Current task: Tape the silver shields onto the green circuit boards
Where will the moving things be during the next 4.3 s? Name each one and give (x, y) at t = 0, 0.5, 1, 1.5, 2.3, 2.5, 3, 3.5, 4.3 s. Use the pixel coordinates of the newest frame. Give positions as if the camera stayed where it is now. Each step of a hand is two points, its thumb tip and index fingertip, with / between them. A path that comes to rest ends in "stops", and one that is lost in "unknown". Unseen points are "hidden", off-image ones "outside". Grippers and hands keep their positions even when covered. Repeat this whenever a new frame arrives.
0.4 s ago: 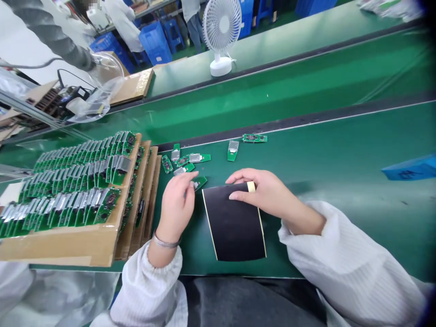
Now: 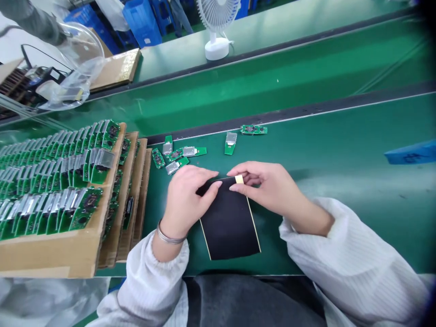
black tape sheet with yellow backing: (229, 220) (223, 229) (226, 231) (230, 237) (231, 233) stops
green circuit board with silver shield: (193, 179) (192, 178) (192, 178) (192, 178) (195, 194) (206, 199) (219, 180) (213, 185) (222, 192)
small black tape strip: hidden hidden hidden hidden (217, 183) (221, 188) (240, 154) (237, 169) hidden
left hand: (220, 184)/(221, 178) (215, 187)/(220, 188) (217, 187)/(221, 188) (229, 194)/(232, 192) (215, 186)/(213, 189) (217, 190)/(217, 191) (219, 190)/(213, 174) (204, 176)/(216, 166) (216, 181)/(221, 181)
right hand: (230, 185)/(227, 179) (226, 188)/(220, 190) (226, 184)/(224, 188) (232, 181)/(226, 157) (225, 183)/(219, 171) (226, 183)/(225, 178) (231, 179)/(244, 158) (238, 169)/(243, 167) (227, 186)/(223, 183)

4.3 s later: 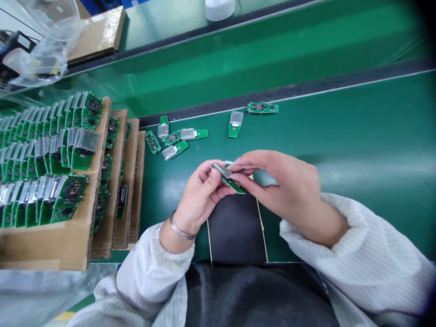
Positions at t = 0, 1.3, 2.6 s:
left hand: (221, 166)/(225, 166) (229, 175)/(216, 168) (231, 178)/(217, 168)
right hand: (233, 172)/(229, 169) (238, 172)/(236, 175) (240, 174)/(239, 172)

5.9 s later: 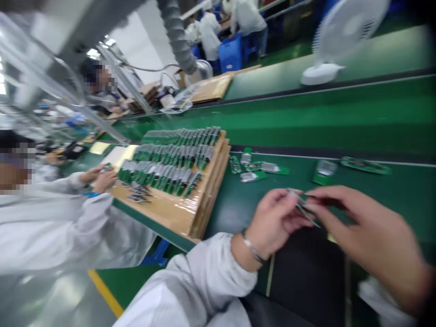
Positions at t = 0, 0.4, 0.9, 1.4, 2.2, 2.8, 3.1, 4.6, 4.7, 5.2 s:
green circuit board with silver shield: (305, 207) (306, 207) (309, 207) (310, 211) (309, 206) (316, 214) (317, 216) (286, 197) (291, 198) (313, 209)
small black tape strip: hidden hidden hidden hidden (334, 196) (331, 207) (343, 187) (313, 208) (325, 204) hidden
left hand: (299, 196)/(298, 196) (299, 193)/(301, 193) (308, 197)/(300, 194) (316, 200)/(295, 204) (304, 194)/(303, 192) (315, 202)/(311, 195) (316, 202)/(322, 197) (312, 208)/(285, 173) (309, 208)/(286, 174) (329, 226)/(308, 189)
right hand: (316, 204)/(315, 199) (314, 204)/(313, 200) (316, 205)/(314, 203) (321, 212)/(304, 208) (325, 210)/(341, 199) (333, 212)/(329, 207) (339, 214)/(358, 192) (324, 208)/(322, 210) (333, 204)/(332, 209) (324, 214)/(325, 202)

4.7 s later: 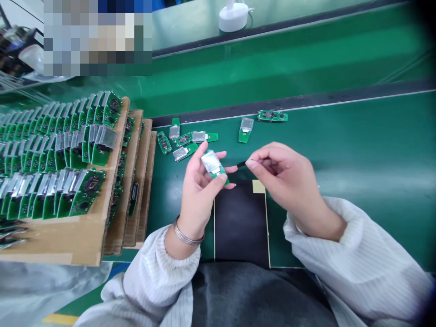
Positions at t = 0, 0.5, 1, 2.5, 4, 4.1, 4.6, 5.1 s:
green circuit board with silver shield: (215, 168) (233, 173) (232, 176) (209, 164) (230, 169) stops
small black tape strip: (243, 163) hidden hidden (232, 172) stops
left hand: (229, 174)/(207, 143) (245, 185)/(230, 153) (246, 187)/(230, 153) (231, 171)/(202, 144) (231, 174)/(221, 149) (232, 173)/(221, 149) stops
right hand: (248, 162)/(248, 167) (241, 175)/(238, 164) (240, 172)/(228, 173) (235, 172)/(232, 173) (238, 174)/(238, 178) stops

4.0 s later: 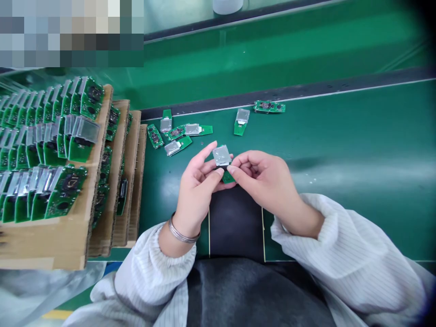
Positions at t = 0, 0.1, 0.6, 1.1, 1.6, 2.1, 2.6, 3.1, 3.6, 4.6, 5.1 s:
left hand: (225, 168)/(215, 142) (226, 168)/(215, 142) (228, 167)/(217, 142) (228, 166)/(216, 142) (228, 166)/(216, 142) (228, 167)/(217, 142) (222, 174)/(225, 145) (220, 174)/(217, 143) stops
right hand: (232, 169)/(232, 173) (231, 169)/(232, 172) (231, 168)/(233, 172) (231, 168)/(233, 172) (232, 168)/(233, 172) (231, 167)/(233, 172) (233, 168)/(228, 168) (236, 168)/(228, 159) (230, 167)/(232, 167) (229, 172)/(230, 176) (229, 169)/(231, 170)

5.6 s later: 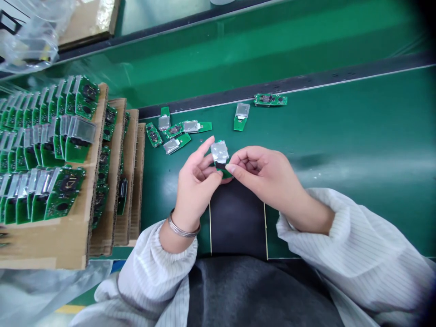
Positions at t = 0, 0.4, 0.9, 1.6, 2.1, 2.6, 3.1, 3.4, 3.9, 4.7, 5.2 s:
left hand: (223, 171)/(214, 137) (222, 170)/(215, 138) (226, 164)/(215, 138) (225, 161)/(213, 137) (222, 165)/(210, 137) (225, 164)/(215, 135) (226, 164)/(217, 136) (226, 165)/(218, 137) (224, 165)/(216, 136) stops
right hand: (228, 168)/(230, 169) (226, 166)/(229, 168) (229, 164)/(230, 166) (227, 162)/(228, 165) (228, 162)/(227, 155) (222, 165)/(227, 161) (220, 170)/(227, 162) (222, 169)/(229, 163) stops

